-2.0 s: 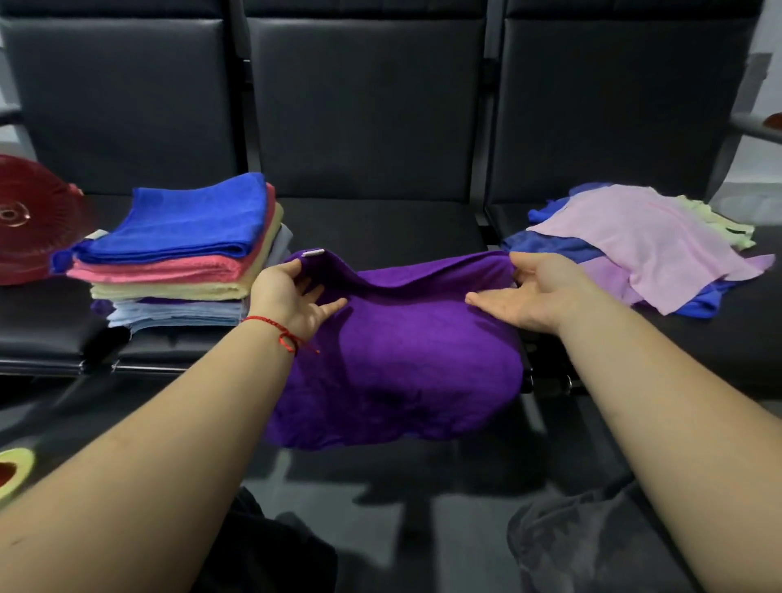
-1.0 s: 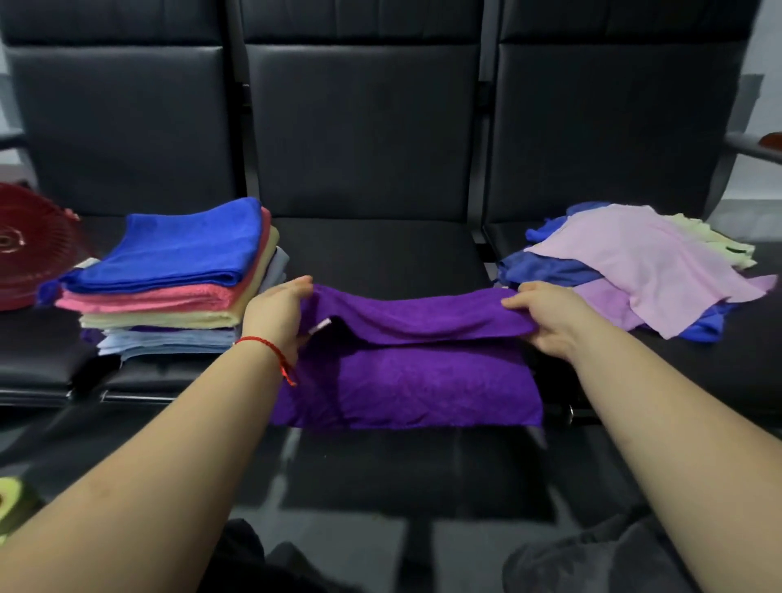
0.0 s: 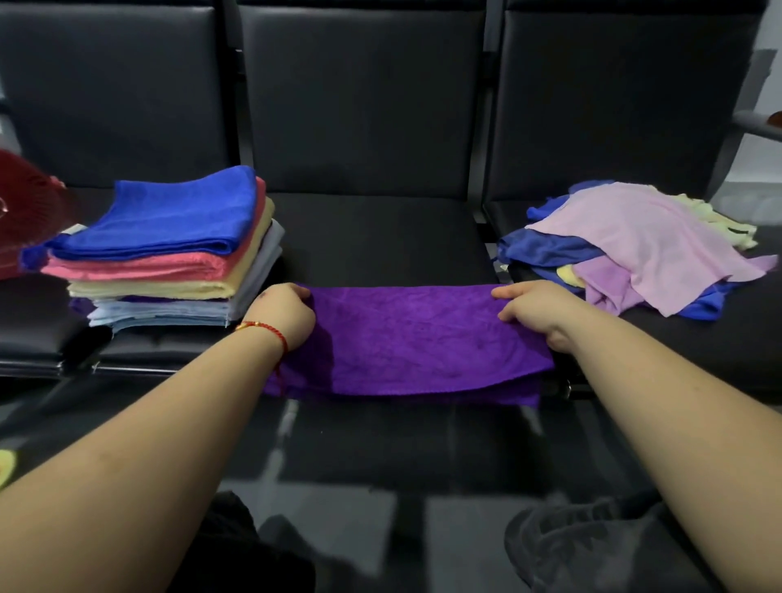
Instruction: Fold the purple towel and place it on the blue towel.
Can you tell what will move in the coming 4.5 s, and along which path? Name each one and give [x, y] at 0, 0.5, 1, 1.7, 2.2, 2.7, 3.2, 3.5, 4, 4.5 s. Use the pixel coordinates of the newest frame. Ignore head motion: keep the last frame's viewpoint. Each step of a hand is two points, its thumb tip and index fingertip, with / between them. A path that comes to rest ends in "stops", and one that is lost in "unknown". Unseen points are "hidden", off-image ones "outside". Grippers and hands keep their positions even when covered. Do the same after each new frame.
purple towel: [413, 342] [416, 315] [401, 320] [396, 321] [395, 322] [393, 322] [398, 305] [410, 289] [414, 313] [412, 302]
left hand: [295, 308]/[311, 292] [306, 291]/[303, 264] [305, 317]/[280, 295] [271, 356]/[264, 358] [277, 360]/[272, 372] [283, 358]/[282, 362] [257, 323]/[257, 320] [220, 242]/[236, 212] [273, 272]/[285, 248] [304, 335]/[317, 338]
right hand: [500, 318]/[487, 294] [486, 286]/[500, 258] [509, 315]/[516, 311] [520, 325]/[521, 325] [513, 343]/[517, 356] [518, 340]/[524, 347] [526, 288]/[530, 287] [602, 186]/[594, 169] [550, 236]/[562, 223] [542, 307]/[540, 293]

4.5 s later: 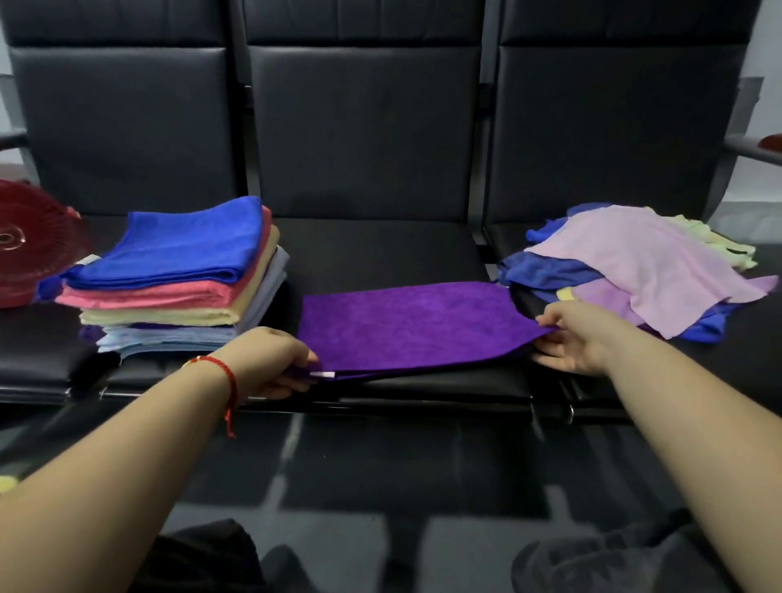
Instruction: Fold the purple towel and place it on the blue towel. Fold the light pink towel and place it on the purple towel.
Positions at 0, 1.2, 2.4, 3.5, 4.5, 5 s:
purple towel: [413, 328] [381, 326] [405, 362] [213, 262] [185, 244] [185, 244]
left hand: [307, 361]/[319, 363] [299, 368]/[297, 376] [327, 358]/[349, 334] [111, 245]/[128, 202] [279, 236]/[281, 203] [597, 331]/[583, 300]
right hand: [542, 331]/[539, 318] [296, 350]/[305, 333] [421, 354]/[402, 336] [210, 237]/[222, 194] [279, 274]/[298, 227] [636, 333]/[648, 311]

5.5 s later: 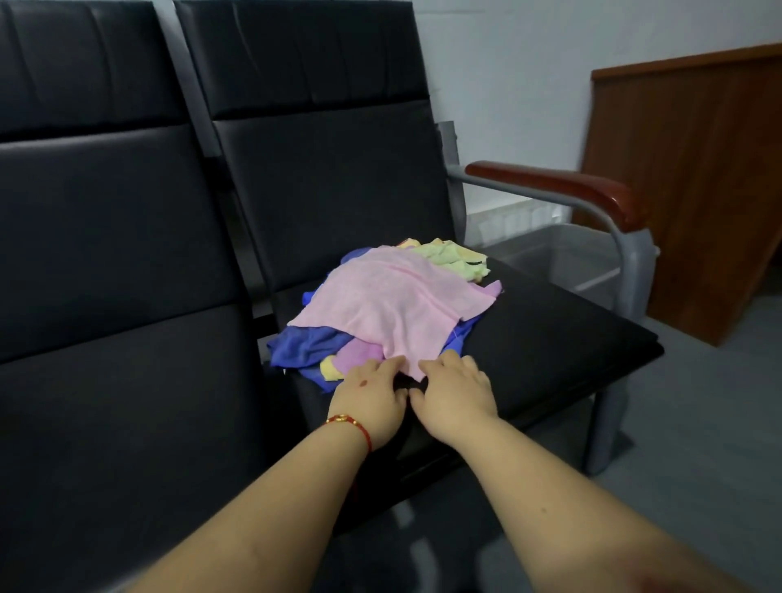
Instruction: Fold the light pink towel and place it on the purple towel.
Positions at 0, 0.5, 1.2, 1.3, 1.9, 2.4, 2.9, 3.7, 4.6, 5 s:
light pink towel: [393, 303] [394, 307] [380, 314] [377, 329] [223, 415] [184, 431] [231, 488] [197, 454] [204, 455] [193, 462]
left hand: [406, 383]/[402, 354] [403, 372]/[404, 375] [311, 413]/[311, 392] [271, 440]/[275, 415] outside outside outside outside outside outside
right hand: [411, 380]/[419, 358] [424, 375]/[420, 369] [371, 377]/[363, 366] [350, 391]/[335, 378] [250, 421]/[249, 413] outside [210, 432]/[244, 459] [180, 376]/[173, 386] [213, 391]/[187, 381] [221, 446]/[197, 450]

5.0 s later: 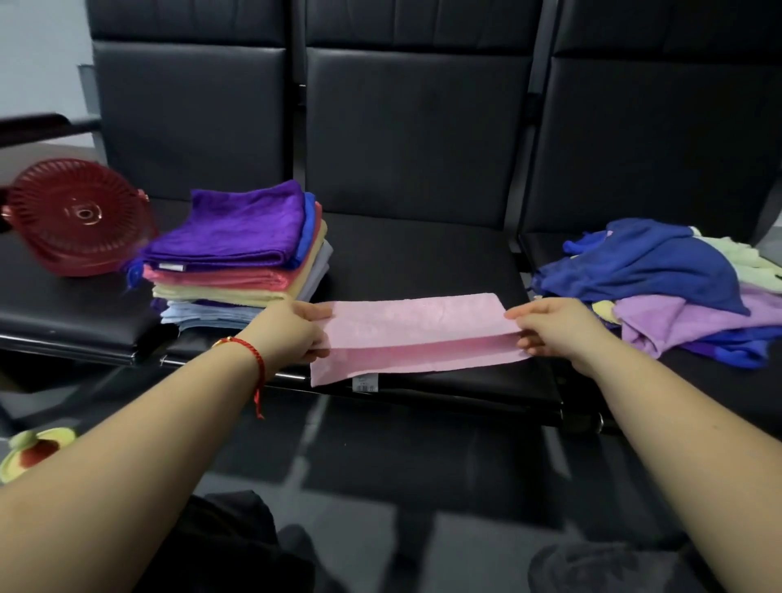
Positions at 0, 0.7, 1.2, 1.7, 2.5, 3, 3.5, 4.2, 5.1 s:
light pink towel: [418, 335] [416, 339] [415, 339] [416, 339] [433, 350] [436, 363] [393, 364] [385, 388] [385, 359]
left hand: [316, 338]/[332, 313] [324, 378]/[316, 375] [326, 366]/[321, 373] [327, 367]/[322, 374] [332, 364]/[328, 355] [349, 376]/[352, 375] [344, 376]/[350, 361] [335, 361]/[351, 357] [342, 332]/[352, 282]
right hand: [524, 324]/[505, 318] [510, 352]/[515, 335] [515, 347]/[522, 348] [515, 359]/[522, 358] [538, 339]/[537, 339] [520, 341]/[518, 340] [397, 309]/[397, 307] [338, 335]/[328, 339] [430, 339]/[438, 337]

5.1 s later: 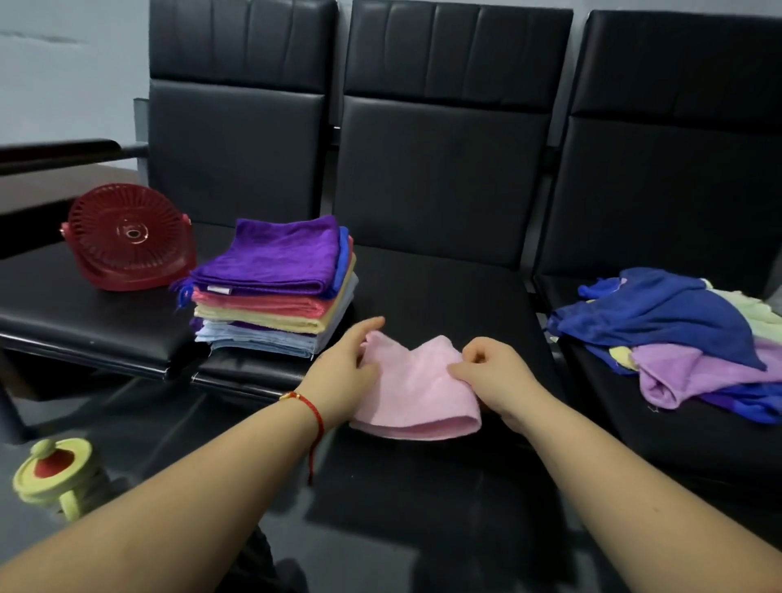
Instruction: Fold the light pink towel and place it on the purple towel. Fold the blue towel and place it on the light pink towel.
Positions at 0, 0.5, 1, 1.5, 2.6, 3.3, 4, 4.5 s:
light pink towel: [415, 389] [361, 280] [265, 240] [267, 244] [277, 249] stops
lilac towel: [690, 373] [690, 373] [690, 373] [690, 373] [690, 373] [690, 373] [702, 360] [709, 357]
left hand: [372, 360]/[383, 312] [316, 277]/[335, 220] [231, 245]/[259, 212] [234, 248]/[258, 213] [428, 298]/[427, 268] [659, 389]/[656, 380] [682, 378]/[721, 375] [667, 362]/[675, 349]
right hand: [455, 372]/[464, 371] [397, 278]/[399, 250] [298, 258]/[310, 229] [313, 260]/[323, 238] [420, 313]/[431, 278] [677, 393]/[677, 373] [703, 351]/[681, 356] [775, 352]/[765, 343]

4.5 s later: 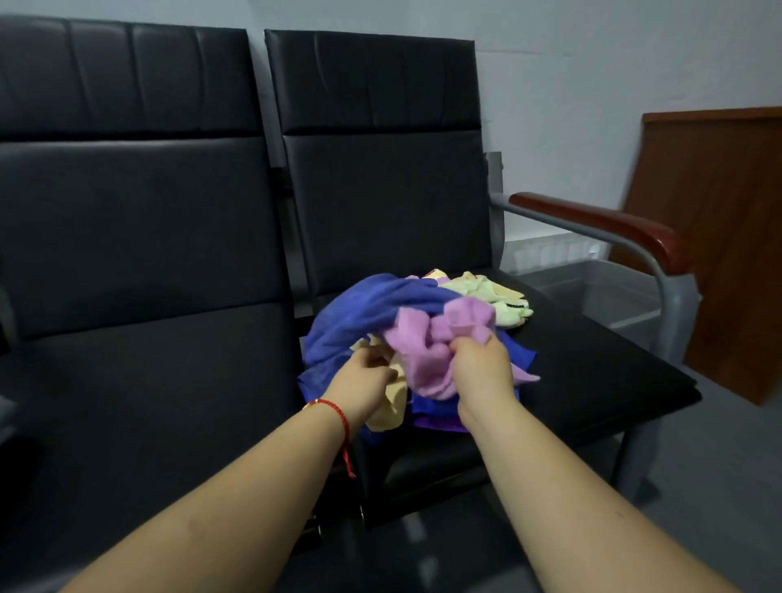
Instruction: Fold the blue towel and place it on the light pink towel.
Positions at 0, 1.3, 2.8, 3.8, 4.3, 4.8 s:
dark blue towel: [360, 315] [366, 318] [183, 485] [224, 567] [228, 539] [219, 470]
lilac towel: [442, 342] [475, 359] stops
left hand: [391, 372]/[398, 354] [286, 274]/[304, 269] outside outside outside outside
right hand: [451, 337]/[449, 328] [386, 394]/[410, 372] [154, 470]/[147, 496] [286, 454]/[315, 464] [316, 405]/[323, 434] [256, 369]/[241, 378]

